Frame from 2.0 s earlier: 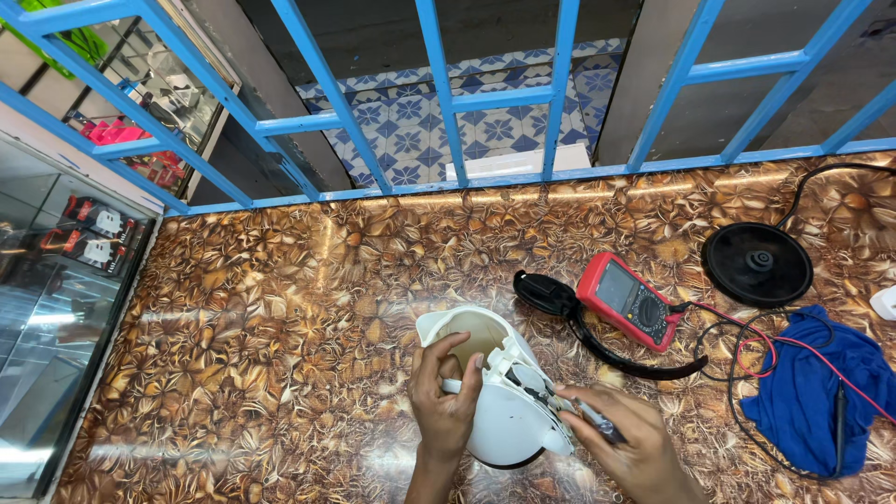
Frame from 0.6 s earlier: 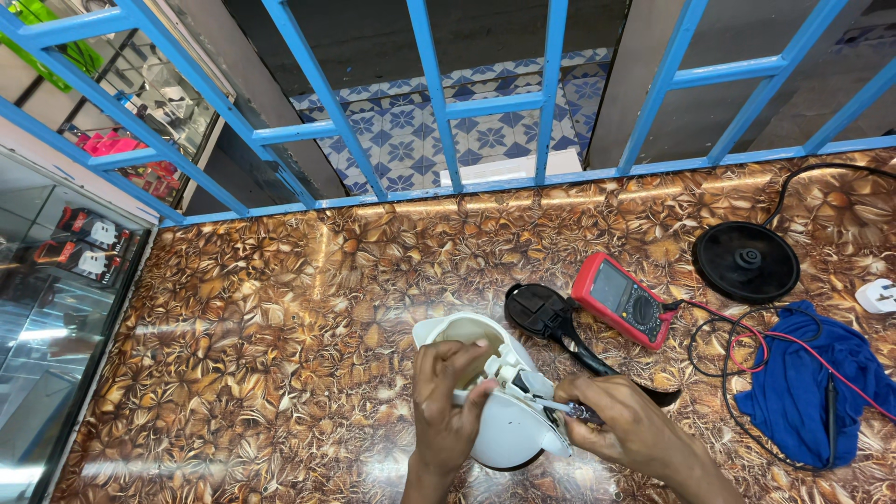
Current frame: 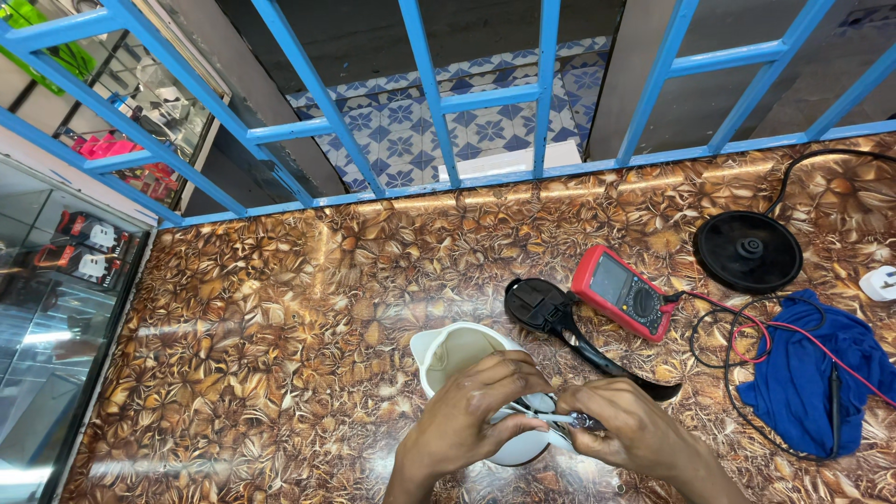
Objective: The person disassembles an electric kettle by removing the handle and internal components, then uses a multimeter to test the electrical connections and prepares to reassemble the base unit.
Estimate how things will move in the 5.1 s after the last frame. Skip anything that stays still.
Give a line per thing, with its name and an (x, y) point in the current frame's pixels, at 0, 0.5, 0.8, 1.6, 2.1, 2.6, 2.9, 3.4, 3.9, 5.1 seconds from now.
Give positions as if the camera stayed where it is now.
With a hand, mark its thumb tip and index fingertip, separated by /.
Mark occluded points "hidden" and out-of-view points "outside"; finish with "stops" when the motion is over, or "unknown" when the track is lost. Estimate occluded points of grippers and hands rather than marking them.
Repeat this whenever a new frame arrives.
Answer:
white electric kettle body: (487, 392) (493, 392) (498, 393) (515, 398) (529, 400) (536, 406) (570, 432) (551, 425) (564, 438) (564, 438)
small screwdriver: (571, 419) (582, 409) (596, 415) (600, 408) hidden hidden hidden hidden hidden hidden
white and black kettle switch with wires: (532, 406) (532, 408) (540, 417) (586, 444) (605, 442) (608, 417) (592, 407) (569, 396) (571, 384) (569, 388)
left hand: (549, 433)/(553, 389) (545, 430)/(551, 391) (550, 440)/(557, 402) (588, 470)/(593, 428) (621, 465)/(631, 424) (623, 440)/(606, 388) (595, 424)/(585, 364) (594, 415)/(581, 379) (588, 402)/(569, 367) (588, 413)/(575, 390)
right hand: (571, 428)/(562, 410) (564, 421)/(561, 406) (570, 432)/(567, 420) (597, 425)/(595, 404) (619, 436)/(600, 418) (617, 449)/(608, 447) (627, 441)/(614, 434) (608, 418)/(597, 400) (613, 422)/(608, 408) (603, 421)/(598, 408)

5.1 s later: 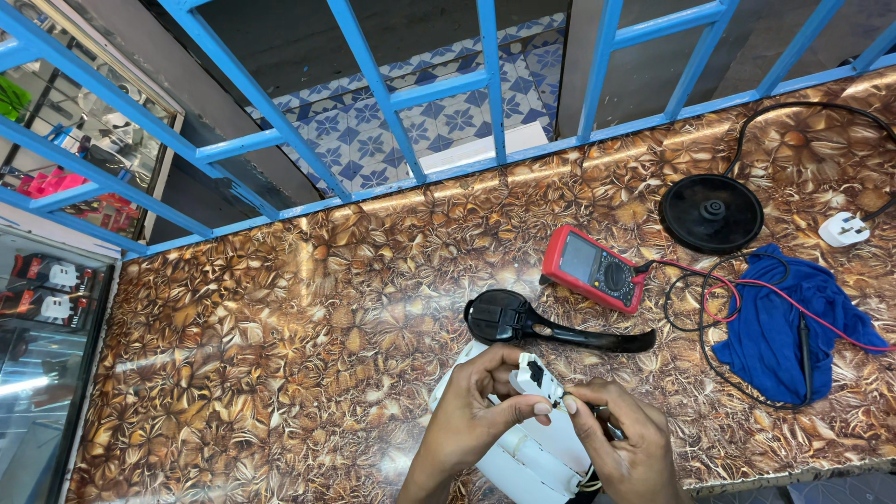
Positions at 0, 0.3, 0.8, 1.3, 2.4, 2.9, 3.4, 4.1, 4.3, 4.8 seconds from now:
white and black kettle switch with wires: (538, 378) (537, 376) (533, 374) (541, 378) (538, 378) (544, 369) (533, 360) (524, 350) stops
left hand: (551, 403)/(538, 381) (548, 399)/(534, 374) (542, 394)/(524, 380) (554, 404)/(546, 382) (554, 402)/(543, 398) (547, 389)/(552, 391) (530, 363)/(523, 360) (522, 340)/(510, 348) stops
right hand: (572, 407)/(567, 395) (571, 407)/(565, 393) (581, 416)/(577, 408) (576, 413)/(572, 400) (574, 410)/(580, 396) (575, 389)/(568, 394) (561, 392)/(560, 400) (550, 400)/(551, 362) (551, 395)/(557, 361) (558, 393)/(554, 379)

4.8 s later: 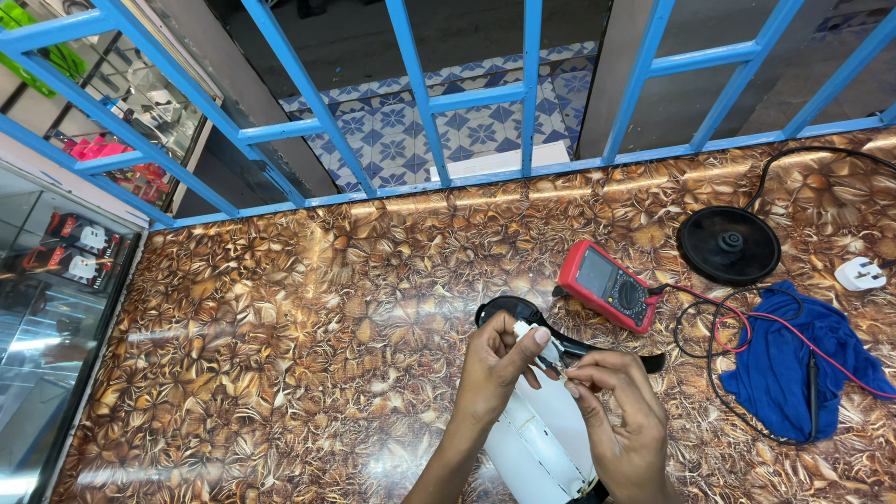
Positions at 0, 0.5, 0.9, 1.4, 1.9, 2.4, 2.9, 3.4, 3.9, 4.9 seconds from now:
white and black kettle switch with wires: (542, 347) (540, 351) (541, 355) (543, 355) (547, 356) (540, 352) (536, 353) (536, 359) stops
left hand: (546, 334)/(530, 345) (544, 337)/(533, 321) (547, 337)/(538, 335) (551, 341)/(532, 335) (554, 343)/(533, 337) (542, 334)/(529, 333) (533, 331)/(525, 332) (533, 341)/(527, 337) (540, 350)/(532, 342) (533, 347)/(530, 337)
right hand: (574, 386)/(570, 373) (573, 388)/(594, 366) (568, 384)/(575, 377) (572, 383)/(580, 381) (573, 380)/(576, 380) (574, 376)/(573, 379) (575, 392)/(569, 362) (574, 389)/(564, 389) (572, 393)/(555, 396) (574, 393)/(561, 385)

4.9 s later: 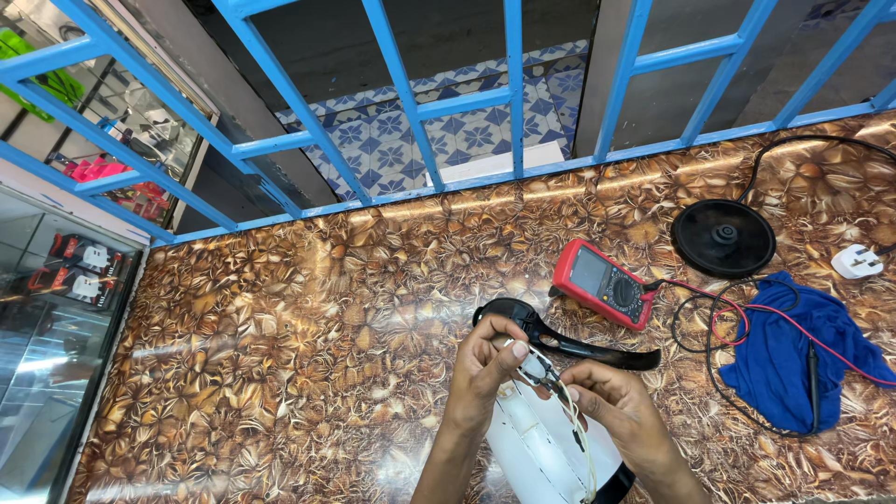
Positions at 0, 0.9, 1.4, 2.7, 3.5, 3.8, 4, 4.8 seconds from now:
white and black kettle switch with wires: (533, 365) (536, 366) (537, 366) (535, 355) (541, 349) (551, 359) (553, 363) (550, 376)
left hand: (525, 348)/(523, 339) (526, 350)/(525, 337) (522, 351)/(524, 335) (531, 346)/(525, 332) (546, 369)/(544, 323) (555, 378)/(561, 335) (558, 385)/(559, 347) (556, 401)/(560, 366)
right hand: (570, 393)/(558, 385) (574, 400)/(562, 397) (585, 397)/(576, 391) (574, 384)/(565, 370) (578, 374)/(573, 369) (591, 377)/(581, 378) (594, 376)/(584, 374) (594, 385)/(583, 384)

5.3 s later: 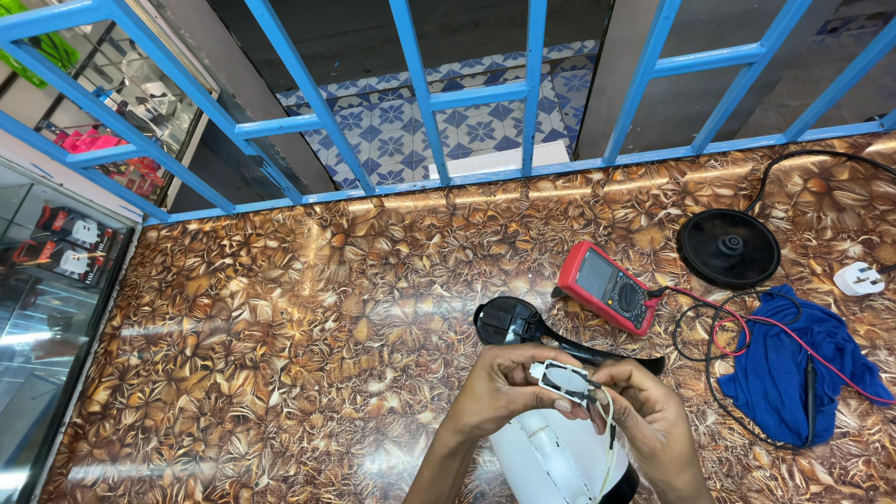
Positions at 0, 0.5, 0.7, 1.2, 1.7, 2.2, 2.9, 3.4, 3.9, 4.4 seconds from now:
left hand: (571, 406)/(577, 367) (563, 401)/(570, 364) (563, 401)/(573, 364) (562, 399)/(571, 363) (547, 363)/(576, 363) (553, 363)/(574, 363) (551, 365)/(574, 360) (566, 385)/(586, 368) (590, 407)/(602, 377) (590, 404)/(601, 380)
right hand: (603, 393)/(594, 388) (600, 400)/(606, 388) (602, 404)/(593, 391) (600, 404)/(587, 390) (601, 402)/(590, 388) (597, 401)/(590, 381) (596, 388)/(586, 411) (598, 392)/(603, 408) (608, 397)/(610, 416) (617, 406)/(600, 415)

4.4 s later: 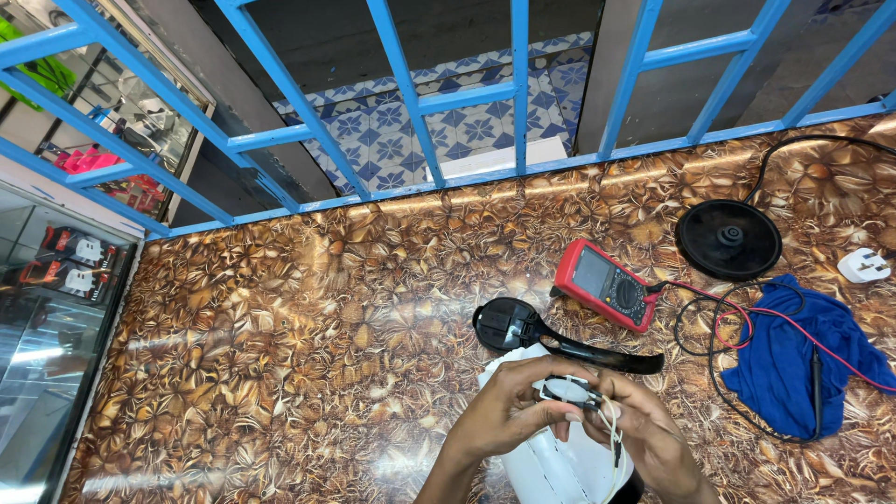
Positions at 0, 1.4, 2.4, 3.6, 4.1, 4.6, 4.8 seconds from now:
left hand: (582, 408)/(593, 384) (588, 419)/(600, 388) (564, 389)/(598, 382) (578, 398)/(603, 389) (581, 399)/(594, 387) (590, 410)/(595, 388) (570, 393)/(601, 382)
right hand: (613, 408)/(597, 417) (607, 401)/(612, 426) (603, 408)/(595, 418) (600, 408)/(579, 420) (602, 408)/(585, 415) (599, 405)/(589, 419) (602, 400)/(590, 410)

